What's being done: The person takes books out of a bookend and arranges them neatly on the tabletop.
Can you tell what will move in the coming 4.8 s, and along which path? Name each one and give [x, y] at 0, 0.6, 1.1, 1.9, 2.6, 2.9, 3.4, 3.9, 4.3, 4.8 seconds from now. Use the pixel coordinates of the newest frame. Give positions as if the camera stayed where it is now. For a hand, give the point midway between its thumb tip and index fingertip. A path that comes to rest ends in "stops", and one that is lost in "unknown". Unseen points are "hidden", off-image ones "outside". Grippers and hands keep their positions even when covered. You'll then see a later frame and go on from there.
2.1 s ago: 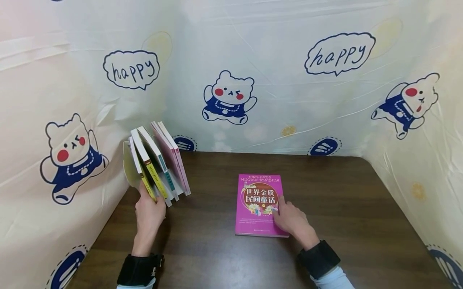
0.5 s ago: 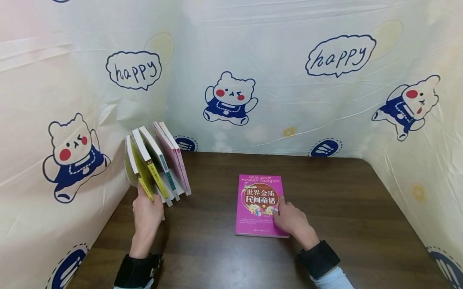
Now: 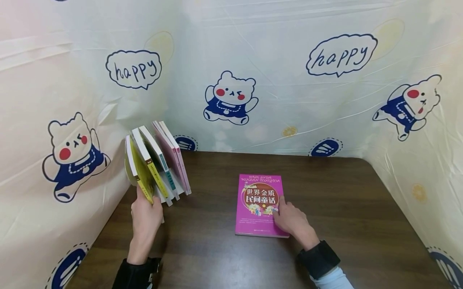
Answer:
thin yellow book with lion cover: [142, 174] [143, 177] [143, 180] [144, 186] [145, 190] [147, 193] [155, 192] [166, 189] [175, 185] [187, 182]
left hand: [140, 187] [140, 191] [141, 196] [143, 206] [145, 214] [147, 217] [154, 215] [166, 210] [172, 208] [183, 203]

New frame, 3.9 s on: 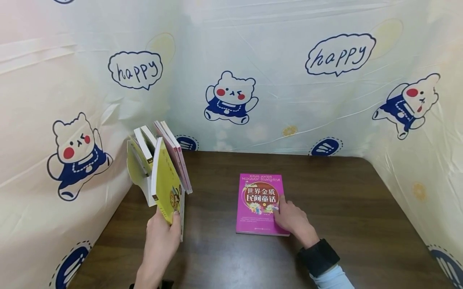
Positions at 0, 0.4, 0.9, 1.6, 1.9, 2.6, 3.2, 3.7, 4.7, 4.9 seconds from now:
thin yellow book with lion cover: [168, 187] [176, 184] [188, 181] [203, 178] [211, 177] [220, 178] [220, 175] [221, 175] stops
left hand: [167, 208] [174, 206] [184, 201] [197, 194] [205, 192] [211, 189] [210, 186] [212, 186] [212, 182] [209, 180]
right hand: [272, 205] [272, 205] [272, 205] [272, 205] [272, 205] [272, 205] [266, 198] [243, 182] [239, 176] [239, 177]

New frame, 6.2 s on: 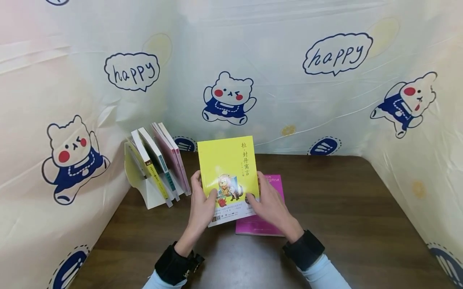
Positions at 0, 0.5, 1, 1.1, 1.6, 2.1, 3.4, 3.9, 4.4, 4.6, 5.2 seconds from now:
thin yellow book with lion cover: [229, 179] [234, 182] [242, 183] [243, 184] [250, 188] [255, 193] [262, 200] stops
left hand: [204, 178] [205, 180] [213, 179] [214, 180] [220, 183] [229, 190] [237, 196] stops
right hand: [244, 182] [249, 183] [254, 186] [255, 186] [260, 191] [263, 195] [269, 203] stops

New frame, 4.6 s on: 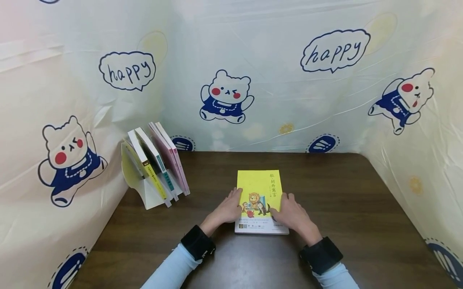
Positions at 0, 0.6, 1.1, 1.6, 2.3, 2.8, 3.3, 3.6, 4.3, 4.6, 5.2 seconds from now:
left hand: [235, 197] [235, 198] [234, 209] [225, 206] [191, 194] [171, 194] [152, 190] [149, 185] [145, 177] [144, 177] [145, 183]

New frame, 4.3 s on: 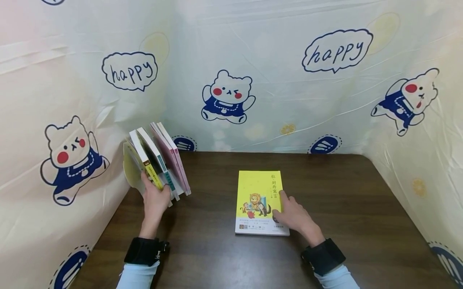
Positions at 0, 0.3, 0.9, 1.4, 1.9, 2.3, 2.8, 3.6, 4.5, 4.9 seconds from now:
thick yellow book with gray cover illustration: [150, 165] [148, 166] [148, 171] [148, 170] [147, 171] [146, 171] [144, 172] [143, 172] [139, 173] [138, 176]
left hand: [146, 177] [145, 177] [146, 182] [146, 182] [145, 183] [146, 186] [144, 187] [143, 190] [139, 193] [137, 195]

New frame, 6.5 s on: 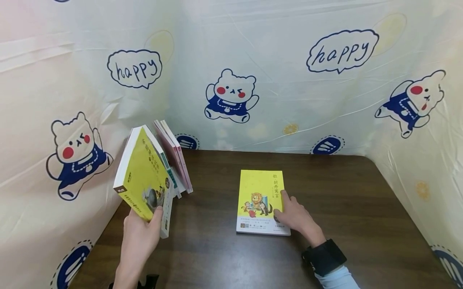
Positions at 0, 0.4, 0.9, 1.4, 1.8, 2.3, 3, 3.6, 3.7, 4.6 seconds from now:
thick yellow book with gray cover illustration: [146, 177] [150, 178] [159, 178] [171, 179] [181, 180] [197, 179] [209, 179] [217, 180] [218, 181] [222, 179]
left hand: [147, 203] [153, 205] [162, 203] [172, 204] [182, 202] [195, 201] [206, 199] [212, 199] [213, 199] [217, 196]
right hand: [272, 202] [273, 202] [273, 202] [273, 202] [272, 202] [272, 202] [272, 202] [273, 202] [273, 202] [248, 183]

